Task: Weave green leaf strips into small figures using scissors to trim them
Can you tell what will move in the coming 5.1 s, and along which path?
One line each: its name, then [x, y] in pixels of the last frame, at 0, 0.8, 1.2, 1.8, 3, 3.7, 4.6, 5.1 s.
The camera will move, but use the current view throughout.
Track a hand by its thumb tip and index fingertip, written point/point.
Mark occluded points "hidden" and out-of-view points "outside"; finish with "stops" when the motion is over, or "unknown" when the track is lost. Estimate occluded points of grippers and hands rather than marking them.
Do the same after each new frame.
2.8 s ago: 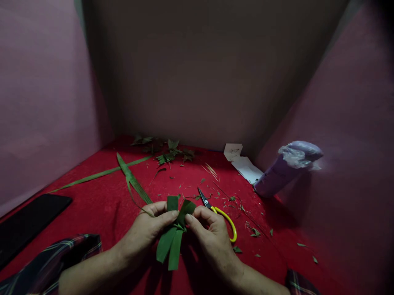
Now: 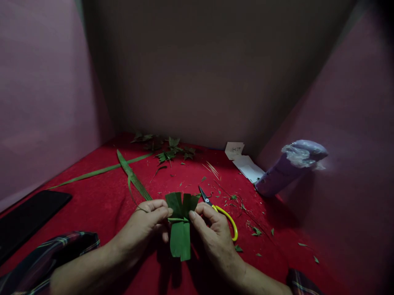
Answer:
woven green leaf figure: [180, 220] [176, 225] [177, 225] [178, 226] [175, 221] [174, 219] [182, 186] [189, 184]
thin leaf stem: [255, 220] [255, 220] [255, 220] [255, 220] [255, 220] [238, 199] [214, 181] [218, 183]
left hand: [177, 209]/[176, 220] [181, 213]/[184, 209] [181, 215]/[185, 210] [182, 217]/[186, 213] [180, 213]/[181, 206] [181, 212]/[177, 207] [187, 177]/[186, 177] [193, 176]/[191, 175]
right hand: [191, 212]/[189, 223] [188, 217]/[190, 226] [187, 216]/[189, 225] [188, 216]/[190, 226] [184, 219]/[185, 216] [238, 190]/[235, 192] [203, 179]/[204, 186] [204, 184]/[202, 185]

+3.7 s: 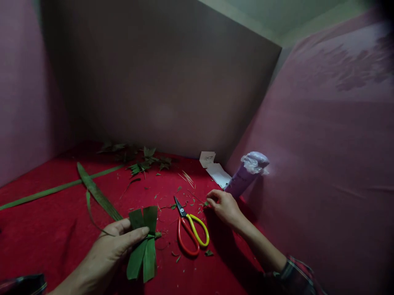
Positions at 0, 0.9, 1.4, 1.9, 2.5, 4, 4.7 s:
woven green leaf figure: [147, 238] [156, 197] [164, 193] [165, 197] stops
thin leaf stem: [209, 206] [186, 192] [191, 193] [192, 196] [192, 196] [196, 195] [195, 194]
left hand: [154, 228]/[151, 224] [162, 191]/[160, 191] [168, 189]/[166, 188] [168, 193]/[165, 194] stops
right hand: [209, 198]/[207, 200] [177, 191]/[178, 199] [179, 196]/[176, 197] [177, 201]/[175, 204] stops

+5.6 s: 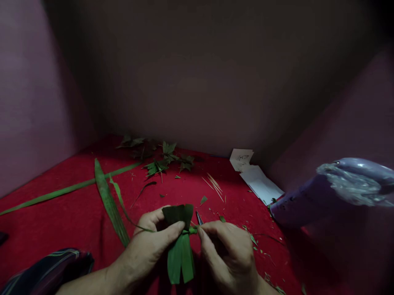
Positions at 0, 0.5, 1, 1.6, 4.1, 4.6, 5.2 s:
woven green leaf figure: [182, 234] [189, 212] stops
scissors with red and yellow handles: [200, 220] [200, 220] [200, 220] [218, 256] hidden [214, 257] [207, 261]
thin leaf stem: [231, 231] [208, 244] [204, 283] [185, 275] hidden [189, 259] [190, 267]
left hand: [187, 221]/[185, 216] [172, 205]/[162, 181] [194, 250]/[190, 251] [188, 229]/[184, 238] [192, 244]/[193, 256] [188, 234]/[189, 241] [188, 237]/[190, 249]
right hand: [205, 233]/[200, 238] [207, 225]/[209, 239] [201, 245]/[197, 268] [237, 276]/[222, 260] unknown

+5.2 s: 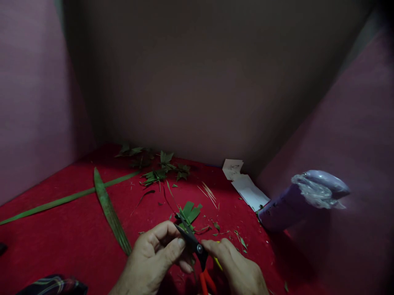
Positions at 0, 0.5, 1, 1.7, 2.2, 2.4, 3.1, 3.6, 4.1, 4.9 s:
scissors with red and yellow handles: [204, 261] [203, 262] [203, 263] [209, 258] [205, 258] [203, 260] [203, 263] [223, 239] [228, 233] [224, 225]
left hand: [189, 238]/[190, 249] [189, 240]/[189, 249] [190, 242]/[190, 252] [189, 236]/[189, 248] [188, 233]/[186, 245] [189, 236]/[187, 247] [188, 237]/[187, 249] [190, 232]/[187, 248] [187, 230]/[185, 246] [189, 232]/[187, 240]
right hand: [205, 276]/[201, 245] [201, 287]/[198, 246] [201, 286]/[199, 247] [206, 273]/[203, 249] [196, 284]/[201, 251] [197, 293]/[200, 250] [202, 287]/[201, 248] [217, 248]/[218, 232] [238, 240]/[231, 235] [193, 261]/[199, 280]

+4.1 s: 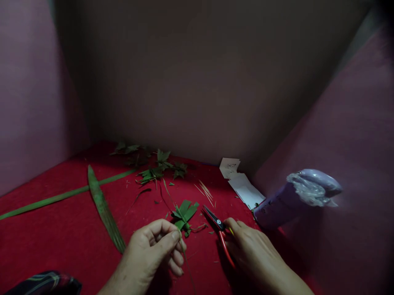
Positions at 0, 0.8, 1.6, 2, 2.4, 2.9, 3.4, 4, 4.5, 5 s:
woven green leaf figure: [184, 217] [184, 217] [184, 210] [190, 224] [193, 226] [189, 260] [187, 265] [178, 247] [181, 253] [179, 253]
scissors with red and yellow handles: [224, 231] [219, 223] stops
thin leaf stem: [183, 254] [190, 259] [211, 227] [210, 218] [212, 214] [203, 226] [202, 230] [197, 225] [189, 230] [189, 230]
left hand: [183, 229]/[180, 245] [184, 230]/[183, 238] [174, 213]/[177, 214] [174, 210]/[175, 215] [162, 200]/[150, 182] [187, 258]/[181, 257] [195, 256]/[197, 273] [191, 235]/[187, 242] [192, 241]/[184, 249] [192, 240]/[180, 250]
right hand: [234, 238]/[227, 233] [188, 259]/[194, 278] [205, 208]/[201, 221] [207, 211]/[200, 220] [209, 210]/[203, 220] [199, 234]/[197, 247] [197, 238]/[198, 255] [196, 233]/[190, 239] [191, 237]/[193, 254] [191, 237]/[194, 254]

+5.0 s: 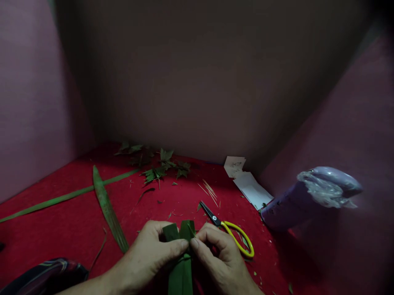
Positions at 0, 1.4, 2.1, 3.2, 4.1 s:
woven green leaf figure: [181, 256] [178, 241] [179, 243] [187, 253] [186, 256]
left hand: [195, 243]/[182, 253] [185, 226]/[175, 237] [185, 228]/[175, 240] [190, 236]/[182, 241] [193, 240]/[187, 246]
right hand: [195, 239]/[197, 257] [196, 239]/[200, 258] [197, 240]/[200, 258] [198, 231]/[203, 242] [198, 235]/[202, 247]

